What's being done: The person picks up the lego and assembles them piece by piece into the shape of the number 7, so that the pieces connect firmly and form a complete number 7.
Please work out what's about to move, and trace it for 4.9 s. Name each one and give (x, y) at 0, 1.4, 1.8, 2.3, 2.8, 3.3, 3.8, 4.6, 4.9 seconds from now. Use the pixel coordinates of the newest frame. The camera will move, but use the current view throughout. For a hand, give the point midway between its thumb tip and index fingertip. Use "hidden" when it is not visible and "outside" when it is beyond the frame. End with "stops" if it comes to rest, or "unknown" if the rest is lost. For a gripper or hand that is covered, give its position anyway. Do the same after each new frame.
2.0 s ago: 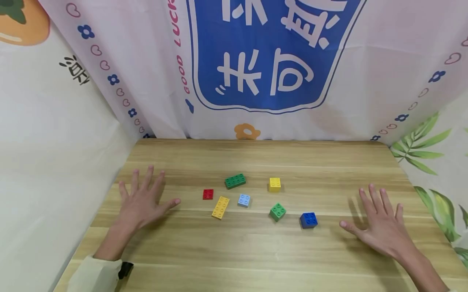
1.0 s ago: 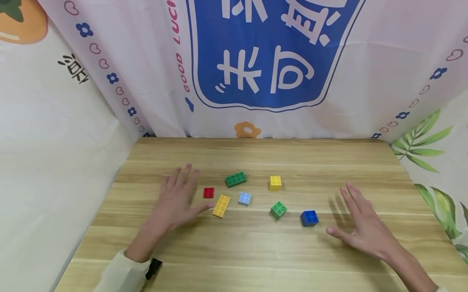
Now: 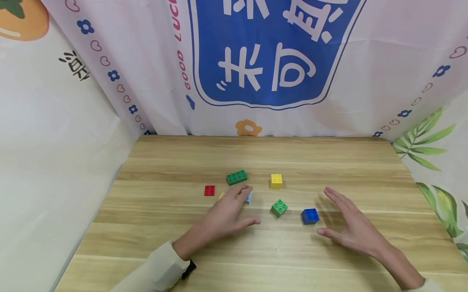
dark blue square lego brick: (310, 216) (310, 216) (310, 216) (310, 216) (310, 216) (311, 216) (310, 216) (306, 210) (300, 209)
left hand: (250, 203) (270, 208) (272, 208) (274, 209) (276, 211) (278, 215) stops
right hand: (313, 209) (304, 211) (302, 212) (302, 212) (302, 213) (302, 215) (302, 215) (297, 211) (292, 210)

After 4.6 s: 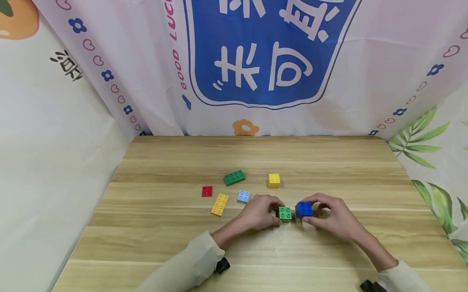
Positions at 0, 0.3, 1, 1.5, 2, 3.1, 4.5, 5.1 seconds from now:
dark blue square lego brick: (304, 209) (299, 208) (291, 210) stops
right hand: (295, 211) (290, 209) (283, 211) stops

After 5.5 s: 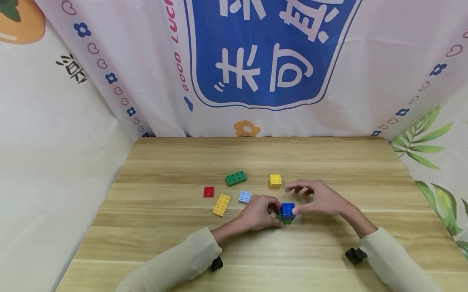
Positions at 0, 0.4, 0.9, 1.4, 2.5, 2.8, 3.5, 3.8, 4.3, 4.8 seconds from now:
yellow square lego brick: (275, 181) (275, 181) (275, 181) (275, 181) (289, 180) (293, 186) (295, 201) (295, 204) stops
right hand: (282, 199) (277, 186) (273, 182) (269, 182) (280, 181) (285, 187) (287, 202) (286, 204) stops

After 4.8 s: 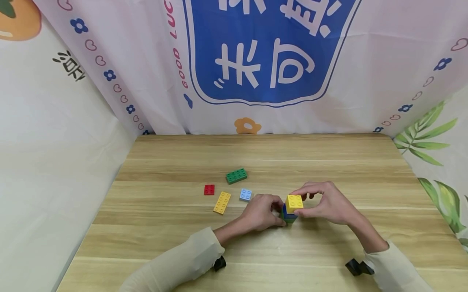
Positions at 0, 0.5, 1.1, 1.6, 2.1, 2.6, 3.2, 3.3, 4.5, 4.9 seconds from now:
left hand: (279, 217) (279, 217) (279, 217) (279, 217) (278, 217) (278, 217) (270, 217) (268, 217) (219, 201) (219, 203)

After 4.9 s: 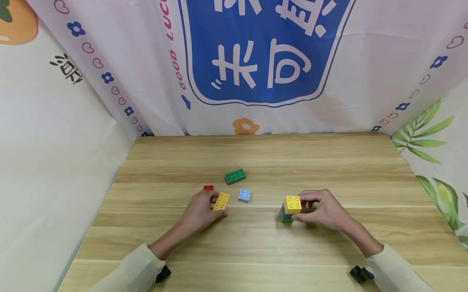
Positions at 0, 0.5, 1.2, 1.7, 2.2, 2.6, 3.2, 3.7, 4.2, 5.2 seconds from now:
long yellow lego plate: (221, 202) (222, 203) (235, 197) (264, 197) (282, 200) (283, 199) (286, 201) stops
left hand: (218, 204) (216, 206) (229, 199) (257, 200) (274, 202) (275, 201) (278, 202) stops

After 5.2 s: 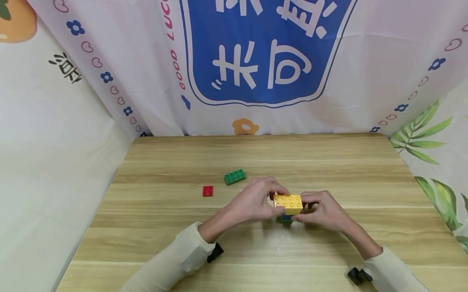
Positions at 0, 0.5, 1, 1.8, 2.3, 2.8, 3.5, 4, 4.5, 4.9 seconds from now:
small red lego plate: (208, 191) (208, 191) (208, 191) (208, 191) (208, 191) (208, 191) (208, 191) (208, 191) (208, 191) (222, 188)
left hand: (281, 203) (281, 203) (281, 203) (281, 203) (280, 203) (276, 203) (216, 186) (205, 188) (203, 192) (218, 190)

